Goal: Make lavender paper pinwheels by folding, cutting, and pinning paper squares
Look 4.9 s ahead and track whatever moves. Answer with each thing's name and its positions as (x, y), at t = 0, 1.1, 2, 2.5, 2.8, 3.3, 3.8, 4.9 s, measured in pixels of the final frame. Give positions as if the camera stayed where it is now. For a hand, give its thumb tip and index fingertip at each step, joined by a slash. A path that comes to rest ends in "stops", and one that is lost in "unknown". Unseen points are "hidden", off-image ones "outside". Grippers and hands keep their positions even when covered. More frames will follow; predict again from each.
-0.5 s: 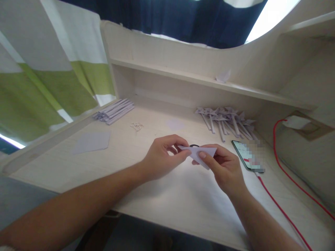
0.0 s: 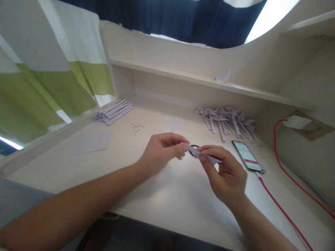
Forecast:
folded lavender paper square: (204, 155) (203, 157) (204, 159) (204, 161) (203, 161) (203, 161) (202, 160) (190, 141)
left hand: (191, 147)/(189, 146) (192, 148)/(191, 148) (191, 148)/(188, 151) (189, 146)/(186, 151) (192, 150)/(190, 154) (191, 151)/(186, 156) (190, 149)/(184, 155) (184, 139)/(178, 147)
right hand: (201, 158)/(202, 153) (199, 154)/(196, 152) (200, 153)/(195, 152) (199, 153)/(194, 157) (198, 154)/(193, 158) (199, 153)/(193, 159) (195, 155)/(192, 160) (195, 154)/(195, 157)

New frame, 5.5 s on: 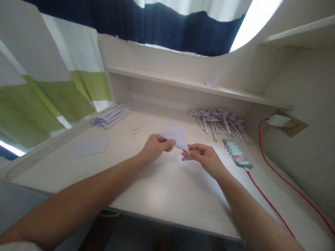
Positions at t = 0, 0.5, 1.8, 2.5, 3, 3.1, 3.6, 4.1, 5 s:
folded lavender paper square: (177, 137) (170, 128) (177, 138) (163, 121) (163, 124) (162, 125) stops
black-handled scissors: (185, 151) (185, 148) (196, 143) (181, 154) stops
left hand: (177, 141)/(172, 149) (173, 132)/(170, 138) (180, 145)/(178, 146) (171, 131)/(168, 138) (174, 137)/(170, 145) (175, 139)/(171, 146) (175, 139)/(171, 144) (175, 139)/(171, 141) (174, 138)/(170, 145)
right hand: (186, 153)/(185, 151) (190, 152)/(187, 150) (182, 151)/(185, 152) (173, 161)/(177, 165) (173, 160)/(182, 167) (173, 161)/(182, 167) (172, 163)/(179, 167) (171, 163)/(181, 167) (172, 163)/(184, 168)

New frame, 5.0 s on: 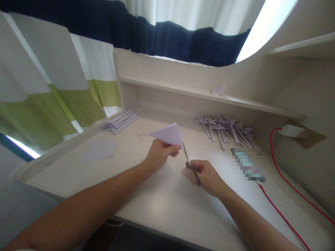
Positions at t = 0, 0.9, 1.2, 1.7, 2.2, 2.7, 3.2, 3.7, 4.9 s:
folded lavender paper square: (169, 134) (169, 133) (168, 133) (168, 134) (172, 138) (172, 139) (174, 141) (176, 143) (178, 146)
left hand: (183, 146)/(179, 154) (179, 141)/(177, 146) (179, 140)/(176, 143) (178, 140)/(175, 145) (182, 144)/(177, 151) (182, 145)/(178, 149) (184, 148)/(180, 150) (187, 152)/(182, 154) (188, 156)/(181, 161)
right hand: (180, 173)/(192, 179) (180, 171)/(191, 178) (180, 170)/(191, 179) (181, 170)/(192, 179) (181, 169)/(192, 178) (181, 168)/(192, 178) (181, 168)/(192, 177) (182, 166)/(192, 175) (183, 165)/(191, 173)

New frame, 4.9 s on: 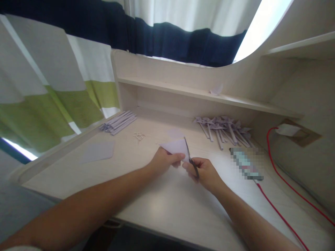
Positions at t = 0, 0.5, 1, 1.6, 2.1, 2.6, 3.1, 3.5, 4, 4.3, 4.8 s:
folded lavender paper square: (176, 146) (176, 147) (172, 146) (182, 145) (183, 147) (196, 137) (193, 151) (199, 116) (211, 128) (212, 126) (210, 130)
black-handled scissors: (191, 160) (194, 156) (198, 162) (202, 164) stops
left hand: (186, 156)/(180, 161) (183, 155)/(179, 159) (177, 154)/(175, 156) (182, 150)/(178, 153) (177, 141)/(173, 147) (185, 124)/(181, 135) (188, 135)/(188, 140) (200, 116)/(197, 115) (203, 120)/(212, 116) (189, 122)/(205, 119) (202, 125)/(215, 116)
right hand: (181, 165)/(189, 173) (187, 160)/(194, 169) (201, 168)/(204, 161) (191, 157)/(192, 165) (191, 160)/(192, 166) (208, 146)/(199, 147) (193, 150)/(193, 152) (205, 118)/(206, 123) (223, 123)/(221, 118) (226, 126)/(221, 116) (215, 129)/(211, 131)

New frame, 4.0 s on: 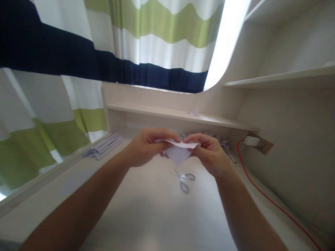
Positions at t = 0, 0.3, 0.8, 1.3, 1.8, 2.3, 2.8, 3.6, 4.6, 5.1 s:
folded lavender paper square: (178, 151) (179, 148) (179, 151) (188, 139) (188, 137) (187, 139) (188, 138) (189, 138) (188, 148) (186, 146)
left hand: (172, 145)/(179, 141) (164, 146)/(175, 144) (173, 148)/(182, 140) (187, 156)/(184, 158) (182, 148)/(180, 153) (180, 148)/(177, 154) (178, 145)/(178, 153) (180, 144)/(181, 149) (180, 148)/(179, 155) (178, 148)/(174, 157)
right hand: (186, 146)/(185, 143) (189, 148)/(185, 141) (183, 151)/(181, 152) (191, 139)/(188, 141) (190, 138)/(186, 143) (190, 137)/(185, 146) (187, 142)/(186, 143) (189, 142)/(186, 144) (198, 134)/(198, 136) (190, 139)/(186, 141)

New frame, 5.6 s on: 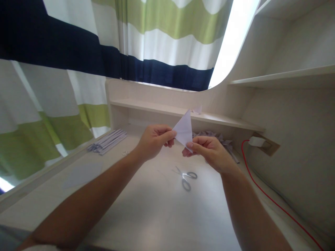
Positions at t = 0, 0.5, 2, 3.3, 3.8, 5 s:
folded lavender paper square: (185, 130) (184, 134) (180, 189) (173, 165) (170, 163) (173, 176)
left hand: (177, 133)/(175, 142) (178, 135)/(174, 143) (173, 186)/(165, 193) (168, 167)/(165, 176) (168, 165)/(164, 173) (165, 173)/(170, 166)
right hand: (187, 144)/(185, 151) (188, 141)/(184, 143) (185, 169)/(186, 180) (179, 174)/(178, 187) (180, 174)/(180, 185) (185, 176)/(187, 181)

